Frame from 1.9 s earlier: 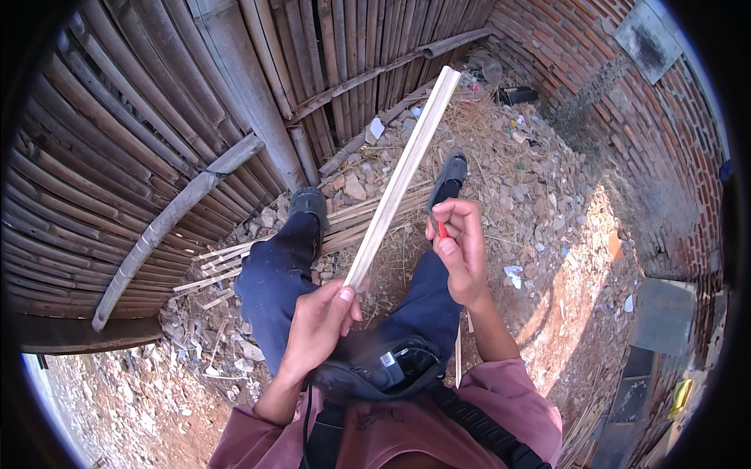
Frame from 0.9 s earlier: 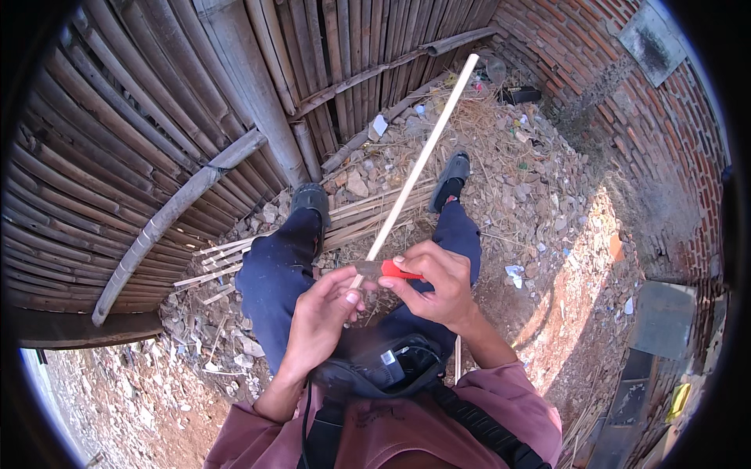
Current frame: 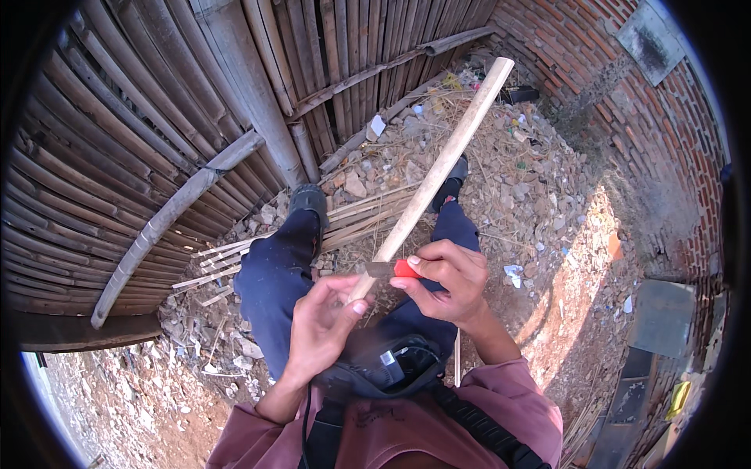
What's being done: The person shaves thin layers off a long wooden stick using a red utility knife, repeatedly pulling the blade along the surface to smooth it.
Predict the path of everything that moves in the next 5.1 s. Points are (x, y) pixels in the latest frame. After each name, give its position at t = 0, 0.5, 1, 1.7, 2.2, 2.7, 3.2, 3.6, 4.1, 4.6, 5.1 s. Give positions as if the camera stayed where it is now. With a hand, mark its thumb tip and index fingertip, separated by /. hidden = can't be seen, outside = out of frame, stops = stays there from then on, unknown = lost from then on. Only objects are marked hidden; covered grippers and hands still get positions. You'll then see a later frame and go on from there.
long pale wooden stick: (399, 234) (411, 237) (411, 235) (403, 233) (395, 258) (366, 252) (374, 242) (384, 236) (379, 235) (392, 240) (396, 238)
red utility knife: (407, 269) (417, 268) (418, 267) (417, 260) (489, 185) (481, 157) (449, 218) (400, 271) (395, 281) (402, 279) (405, 272)
left hand: (365, 302)/(361, 275) (369, 310)/(366, 284) (368, 312)/(364, 286) (363, 312)/(359, 287) (353, 330)/(352, 311) (330, 334)/(333, 320) (334, 307)/(354, 302) (340, 298)/(364, 298) (341, 297)/(366, 298) (362, 301)/(379, 310) (353, 297)/(368, 326)
right hand: (393, 281)/(414, 263) (399, 282)/(421, 265) (401, 280)/(423, 264) (401, 274)/(419, 257) (474, 180)/(489, 181) (478, 142)/(485, 148) (430, 217)/(437, 211) (379, 286)/(397, 262) (376, 296)/(393, 271) (380, 292)/(400, 267) (382, 284)/(402, 262)

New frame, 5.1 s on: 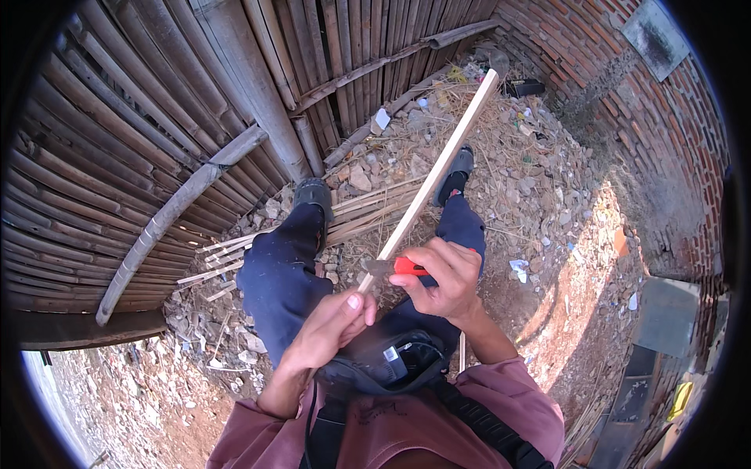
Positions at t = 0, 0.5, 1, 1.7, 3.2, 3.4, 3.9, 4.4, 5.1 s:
long pale wooden stick: (399, 232) (390, 235) (392, 234) (375, 245) (374, 223) (382, 223) (391, 221) (375, 212) (356, 227)
red utility knife: (408, 267) (403, 272) (403, 267) (462, 150) (434, 195) (402, 263) (401, 267) (395, 248) (437, 193)
left hand: (356, 292)/(371, 322) (360, 293)/(369, 301) (364, 290)/(371, 284) (343, 313)/(343, 336) (334, 298)/(355, 309) (340, 293)/(365, 298) (347, 284)/(364, 290) (337, 286)/(351, 279) (319, 307)/(346, 309)
right hand: (385, 279)/(405, 257) (381, 285)/(400, 264) (379, 278)/(400, 257) (447, 144)/(454, 141) (425, 208)/(432, 176) (381, 274)/(400, 252) (378, 277)/(396, 259) (374, 261)/(399, 248) (436, 198)/(431, 193)

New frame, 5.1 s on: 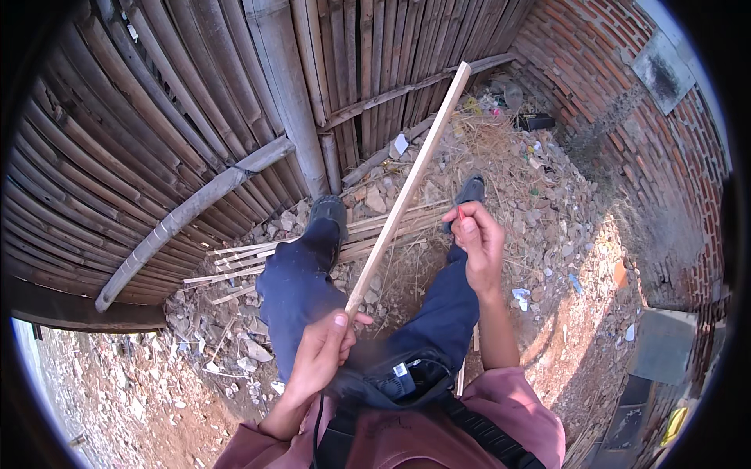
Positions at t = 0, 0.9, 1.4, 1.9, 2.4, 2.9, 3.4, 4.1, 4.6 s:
long pale wooden stick: (383, 243) (407, 227) (395, 236) (372, 264) (372, 238) (434, 269) (430, 281) (433, 274) (436, 273)
red utility knife: (460, 216) (410, 277) (438, 229) (490, 130) (476, 176) (518, 198) (523, 202) stops
left hand: (342, 315)/(366, 319) (366, 299)/(372, 312) (358, 303)/(363, 320) (329, 331)/(338, 352) (326, 301)/(346, 327) (356, 332)/(347, 305) (241, 253)/(234, 248) (275, 242)/(286, 248) (288, 267)/(287, 271)
right hand: (460, 220)/(454, 216) (387, 286)/(409, 270) (414, 236)/(430, 228) (485, 122)/(476, 130) (478, 147)/(447, 139) (526, 175)/(502, 180) (536, 177)/(511, 183) (530, 183)/(509, 188) (527, 182)/(506, 186)

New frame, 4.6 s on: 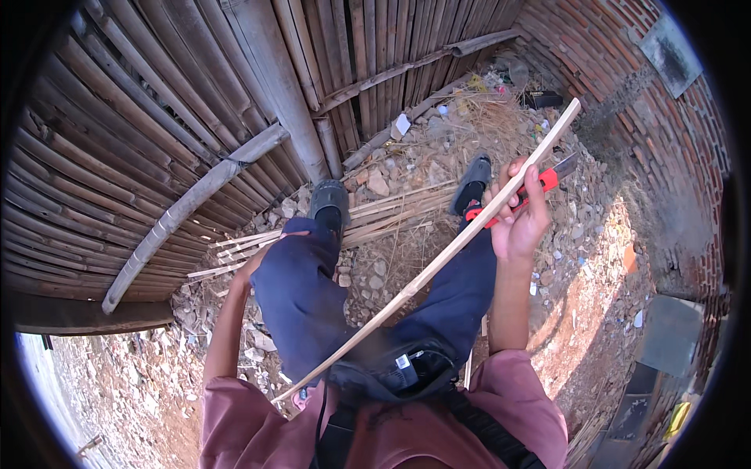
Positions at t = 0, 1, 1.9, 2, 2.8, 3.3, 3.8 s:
long pale wooden stick: (434, 266) (408, 220) (404, 213) stops
red utility knife: (524, 191) (485, 156) (451, 216) (458, 214) (414, 261) (423, 251) (420, 257)
left hand: (286, 259)/(286, 262) (386, 279)/(399, 268) (379, 267)/(401, 274) (384, 269)/(403, 273) (381, 269)/(383, 290) (362, 254)/(379, 287) (386, 272)/(383, 277)
right hand: (533, 165)/(508, 170) (473, 129)/(448, 122) (405, 225)/(406, 200) (410, 218)/(414, 197) (392, 270)/(409, 249) (400, 256)/(421, 239) (395, 264)/(415, 246)

